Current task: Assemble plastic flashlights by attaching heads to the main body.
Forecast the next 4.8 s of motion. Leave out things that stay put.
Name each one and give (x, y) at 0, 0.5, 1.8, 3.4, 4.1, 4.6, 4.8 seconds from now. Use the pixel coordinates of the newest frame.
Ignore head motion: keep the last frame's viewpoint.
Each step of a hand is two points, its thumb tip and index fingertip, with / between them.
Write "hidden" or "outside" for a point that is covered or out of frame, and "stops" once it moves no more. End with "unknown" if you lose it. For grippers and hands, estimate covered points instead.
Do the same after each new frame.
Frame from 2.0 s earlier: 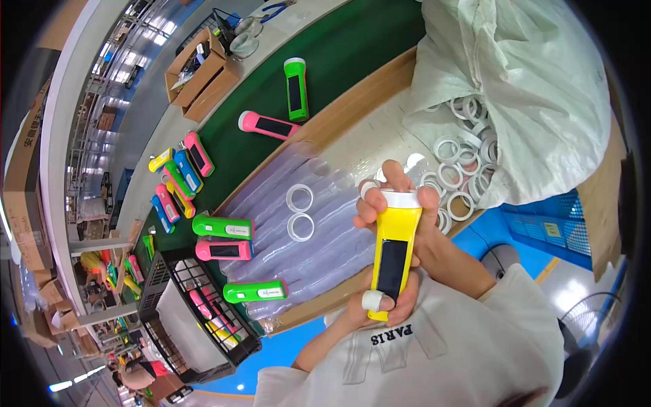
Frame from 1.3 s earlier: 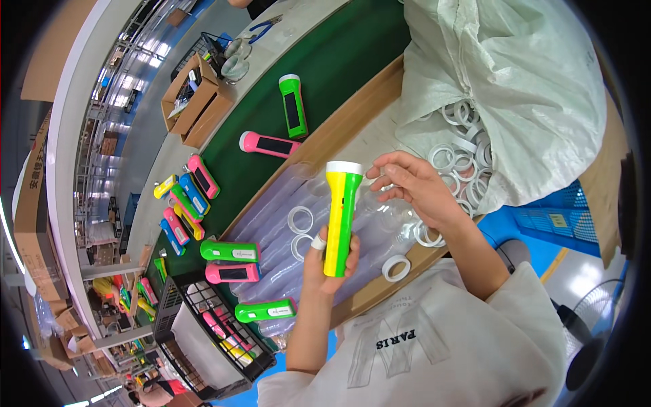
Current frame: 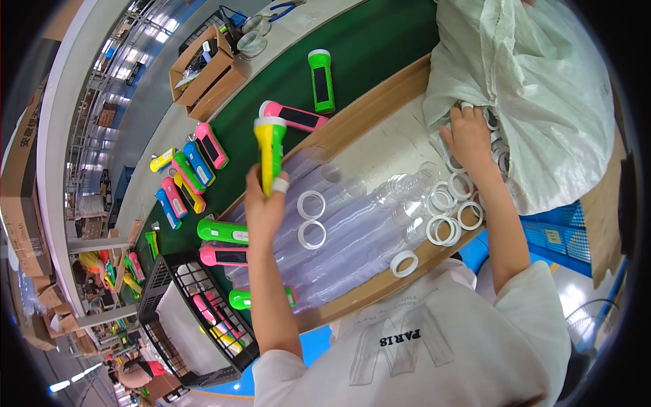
yellow and green flashlight: (270, 153) (264, 129) stops
green and pink flashlight: (224, 232) (224, 232) (216, 227) (334, 241) (347, 233) (337, 242) (328, 251)
white flashlight head ring: hidden (452, 145) (342, 198) hidden hidden (372, 199) (367, 206)
left hand: (282, 176)/(262, 166) (313, 179)/(320, 166) (242, 235)/(236, 233) (308, 272)/(321, 248) (335, 265)/(338, 236) (329, 271)/(333, 246) (330, 276)/(305, 238)
right hand: (443, 131)/(451, 118) (436, 177)/(443, 168) (351, 217)/(333, 178) (353, 196)/(334, 196) (361, 177)/(350, 199) (361, 179)/(344, 199) (370, 175)/(341, 179)

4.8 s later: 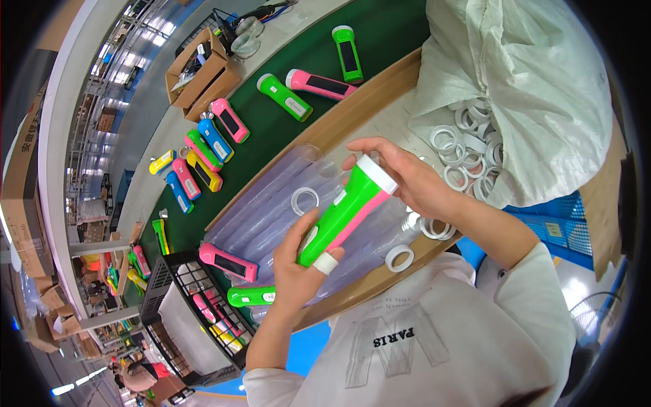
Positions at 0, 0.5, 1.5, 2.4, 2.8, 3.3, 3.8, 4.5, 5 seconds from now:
green and pink flashlight: (344, 214) (361, 269) (325, 257) (326, 237) (295, 323) (310, 254) (304, 276) (311, 327) (331, 281)
white flashlight head ring: (377, 174) (365, 213) (362, 228) (357, 211) (348, 215) (335, 220) (308, 221) (325, 262) (341, 242)
left hand: (342, 249)/(316, 211) (394, 302)/(402, 261) (320, 272)/(326, 229) (315, 256)/(319, 211) (339, 315)/(344, 262) (328, 268)/(317, 229) (319, 265)/(338, 242) (363, 321)/(380, 285) (369, 281)/(354, 254)
right hand: (381, 143)/(351, 151) (398, 190)/(384, 192) (348, 190)/(345, 213) (344, 177)/(338, 199) (358, 284)/(346, 266) (323, 186)/(323, 212) (336, 200)/(315, 195) (357, 227)/(346, 213) (355, 215)/(358, 203)

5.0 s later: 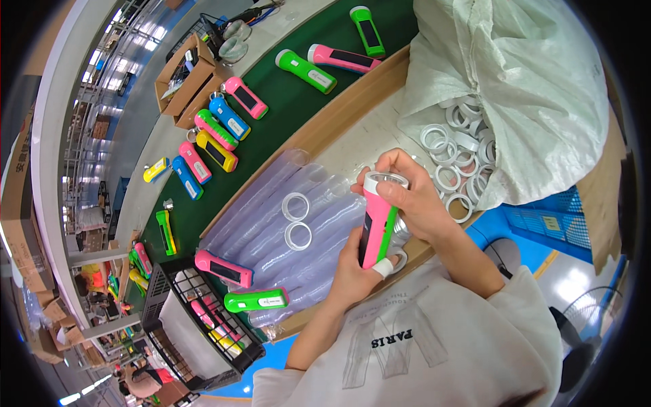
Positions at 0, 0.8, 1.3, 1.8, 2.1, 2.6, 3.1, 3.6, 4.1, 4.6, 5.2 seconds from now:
green and pink flashlight: (378, 222) (288, 80) stops
pink and green flashlight: (245, 98) (245, 98) (232, 88) (218, 130) (222, 180) (254, 213) (267, 261) (293, 265) (317, 241) (320, 231) (331, 229)
white flashlight head ring: (386, 182) (261, 74) stops
white flashlight head ring: hidden (347, 154) (326, 152) (320, 155) (321, 150) (316, 168) (330, 204) (350, 214) (359, 207) (359, 189) (345, 173)
left hand: (393, 256)/(376, 232) (285, 170)/(289, 160) (252, 99)/(246, 87) (223, 148)/(217, 138) (212, 210)/(207, 183) (243, 234)/(241, 210) (262, 286)/(260, 255) (294, 290)/(279, 266) (299, 265)/(318, 243) (320, 266)/(310, 233) (292, 244)/(337, 235)
right hand: (381, 184)/(382, 174) (347, 171)/(341, 143) (329, 174)/(318, 129) (323, 180)/(315, 131) (321, 173)/(317, 118) (320, 193)/(314, 151) (347, 226)/(308, 184) (336, 253)/(310, 211) (328, 180)/(317, 199) (349, 159)/(323, 178) (359, 154)/(327, 153)

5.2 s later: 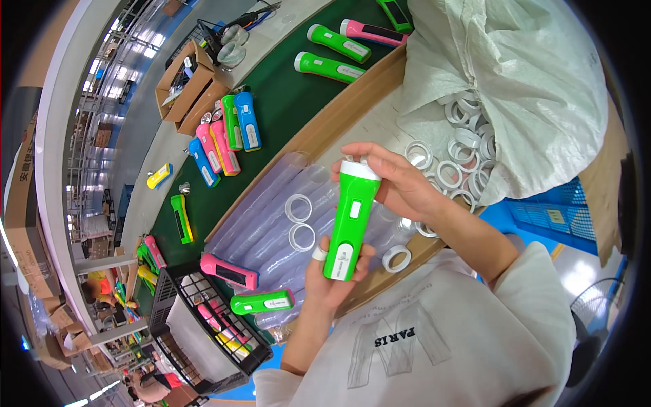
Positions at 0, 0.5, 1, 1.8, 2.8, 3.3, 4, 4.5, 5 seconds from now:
pink and green flashlight: (351, 220) (347, 218) (361, 250) (281, 89) (233, 131) stops
blue and yellow flashlight: (247, 120) (247, 120) (247, 120) (247, 120) (244, 84) (208, 161) (274, 206) (283, 222) (323, 284)
white flashlight head ring: (361, 170) (351, 179) (349, 185) (280, 72) (215, 120) stops
white flashlight head ring: hidden hidden hidden (412, 145) (340, 143) (333, 154) (340, 169) (344, 194) (351, 195)
left hand: (314, 237)/(355, 227) (365, 246)/(358, 220) (349, 293)/(404, 257) (291, 126)/(278, 108) (261, 109)/(250, 86) (209, 178)/(198, 153) (249, 232)/(271, 201) (280, 268)/(284, 222) (319, 306)/(326, 266)
right hand: (373, 152)/(344, 152) (357, 168)/(341, 162) (394, 189)/(384, 195) (401, 159)/(409, 144) (342, 169)/(330, 122) (337, 178)/(323, 131) (336, 197)/(318, 152) (346, 219)/(325, 178) (373, 294)/(354, 256)

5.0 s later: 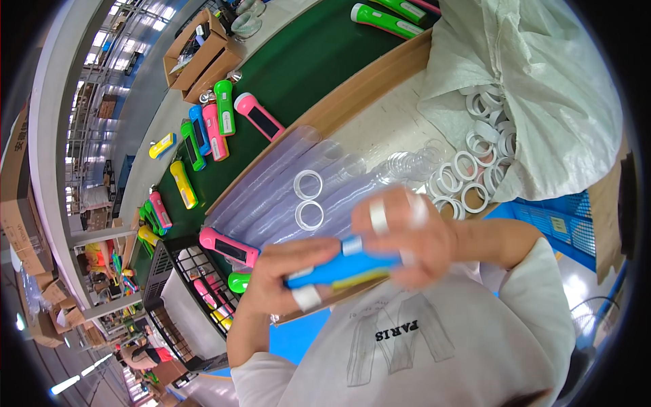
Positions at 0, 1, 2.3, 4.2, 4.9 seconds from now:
blue and yellow flashlight: (344, 269) (351, 209) (374, 208) (394, 223) (421, 192)
white flashlight head ring: (367, 182) (381, 187) (386, 165) (403, 184) (425, 147)
left hand: (326, 289)/(337, 250) (333, 252)/(336, 215) (376, 226)/(358, 205) (402, 257)/(386, 221) (419, 240)/(410, 201)
right hand: (381, 282)/(367, 243) (366, 160)/(344, 171) (375, 167)/(376, 158) (402, 187)/(405, 174) (435, 149)/(415, 130)

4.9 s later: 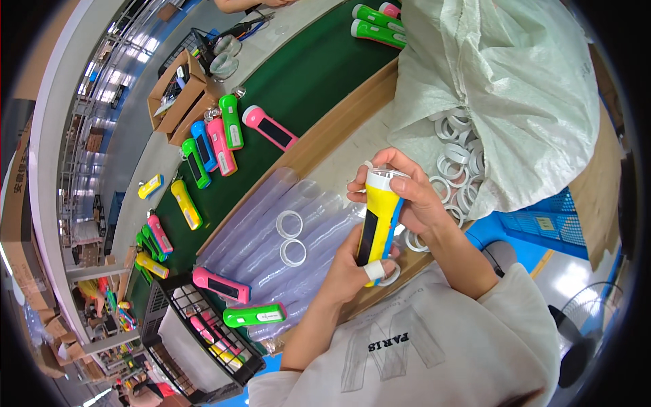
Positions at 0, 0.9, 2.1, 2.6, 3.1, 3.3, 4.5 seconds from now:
blue and yellow flashlight: (378, 224) (301, 99) (309, 83) (291, 127) (283, 175) (274, 198) (295, 330)
white flashlight head ring: (388, 179) (293, 71) (310, 61) (293, 73) (285, 121) (276, 153) hidden
white flashlight head ring: hidden hidden (338, 144) (340, 144) (341, 160) (333, 159) (288, 193)
left hand: (395, 263)/(385, 227) (303, 141)/(282, 116) (316, 96)/(290, 75) (292, 160)/(292, 122) (303, 203)/(277, 168) (288, 220)/(271, 194) (311, 348)/(296, 307)
right hand: (396, 180)/(378, 164) (432, 127)/(431, 121) (338, 172)/(330, 126) (340, 176)/(332, 131) (343, 178)/(335, 139) (340, 180)/(330, 142) (302, 313)/(286, 305)

